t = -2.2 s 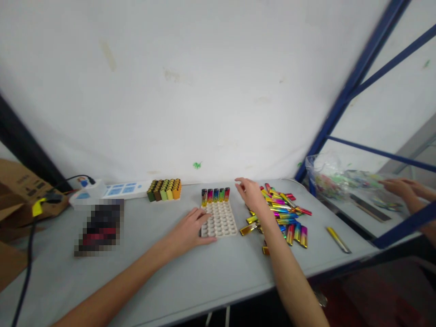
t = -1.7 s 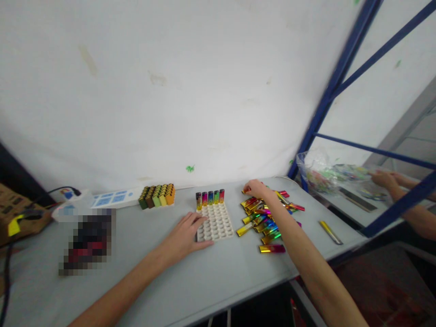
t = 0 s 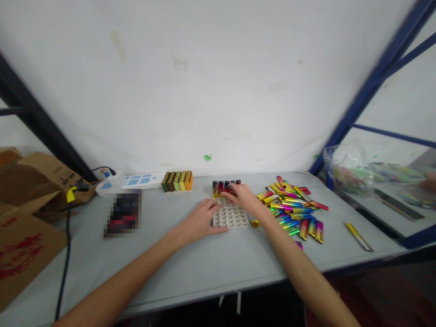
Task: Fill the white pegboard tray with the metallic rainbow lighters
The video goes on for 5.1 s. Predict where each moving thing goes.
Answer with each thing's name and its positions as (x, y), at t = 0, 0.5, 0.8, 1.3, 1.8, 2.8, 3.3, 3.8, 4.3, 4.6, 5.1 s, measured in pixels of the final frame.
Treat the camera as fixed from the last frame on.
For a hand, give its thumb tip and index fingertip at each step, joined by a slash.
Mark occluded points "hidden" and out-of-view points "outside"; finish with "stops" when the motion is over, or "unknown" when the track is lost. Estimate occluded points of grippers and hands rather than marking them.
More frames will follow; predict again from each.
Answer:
red and gold metallic lighter: hidden hidden hidden hidden (265, 195) (255, 184) (243, 184) (235, 190) (227, 189) stops
right hand: (222, 193)/(227, 194) (219, 193)/(223, 193) (220, 195)/(224, 195) (220, 192)/(221, 185) (263, 192)/(259, 190) (258, 185)/(255, 184) (237, 187)/(236, 183) (232, 191)/(234, 186) (222, 187)/(229, 187) (223, 190)/(229, 190) (254, 181)/(250, 180)

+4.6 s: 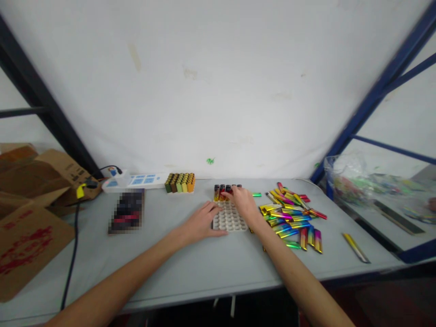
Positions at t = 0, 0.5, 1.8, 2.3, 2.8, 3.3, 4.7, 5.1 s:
green and gold metallic lighter: (255, 194) (255, 194) (244, 192) (235, 195) stops
gold metallic lighter with dark top: hidden hidden hidden hidden hidden (273, 191) (243, 192) (239, 195)
right hand: (224, 193)/(230, 194) (254, 186)/(251, 185) (240, 194)/(242, 187) (234, 197)/(233, 191) (236, 195)/(232, 188) (269, 192)/(269, 185) (242, 194)/(244, 188) (241, 193)/(243, 191)

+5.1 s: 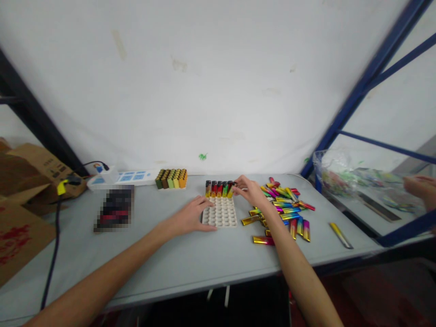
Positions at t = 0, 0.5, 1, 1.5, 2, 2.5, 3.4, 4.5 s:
green and gold metallic lighter: hidden hidden (254, 187) (233, 185) (226, 186) (226, 191) (214, 192) (210, 194)
right hand: (233, 188)/(236, 186) (241, 182)/(239, 180) (254, 190)/(252, 187) (232, 188)/(228, 180) (223, 189)/(219, 182) (222, 193)/(222, 192) (215, 197)/(211, 185) (214, 192)/(209, 188)

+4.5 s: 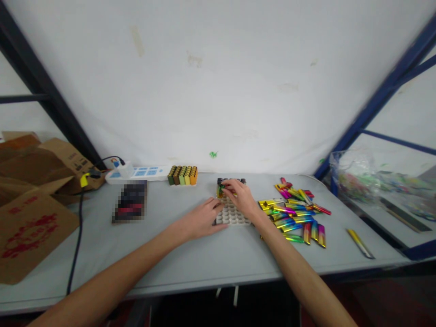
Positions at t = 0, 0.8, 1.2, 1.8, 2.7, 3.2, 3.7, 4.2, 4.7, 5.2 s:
red and gold metallic lighter: hidden hidden hidden hidden (254, 181) (242, 189) (232, 190) (226, 189) stops
right hand: (225, 190)/(220, 186) (224, 191)/(218, 184) (264, 181)/(264, 176) unknown

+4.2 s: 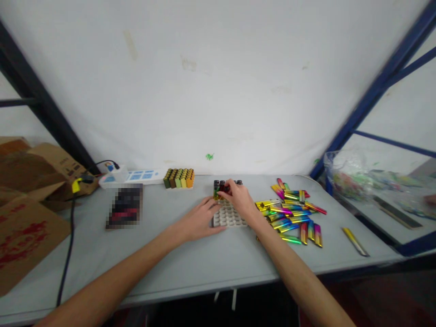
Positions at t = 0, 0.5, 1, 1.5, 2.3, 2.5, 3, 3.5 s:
red and gold metallic lighter: hidden hidden (278, 182) (262, 188) (243, 181) (239, 186) (240, 188) (229, 191)
right hand: (219, 193)/(223, 187) (227, 184)/(231, 180) (272, 187)/(274, 183) (258, 190)/(261, 191) (241, 185)/(240, 176) (239, 188)/(237, 180) (237, 190)/(234, 178) (233, 193)/(227, 187)

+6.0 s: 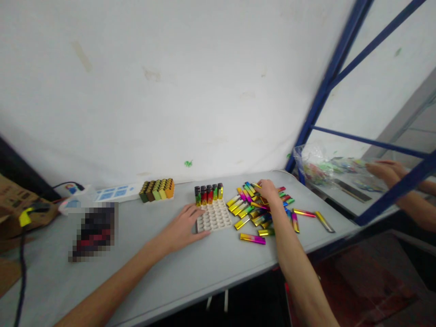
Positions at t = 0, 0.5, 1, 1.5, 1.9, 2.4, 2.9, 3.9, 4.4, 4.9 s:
silver and gold metallic lighter: (258, 186) (252, 180) (236, 181) (227, 185) (219, 188) (217, 196) stops
blue and gold metallic lighter: hidden hidden hidden hidden hidden (246, 189) (246, 189) (241, 180) (226, 186) (222, 193)
right hand: (256, 188)/(258, 185) (250, 181)/(252, 183) (232, 183)/(233, 179) (223, 188)/(222, 183) (220, 191)/(222, 185) (217, 195)/(214, 192) (218, 194)/(212, 192) (239, 181)/(240, 179) (225, 188)/(223, 182) (223, 194)/(222, 188)

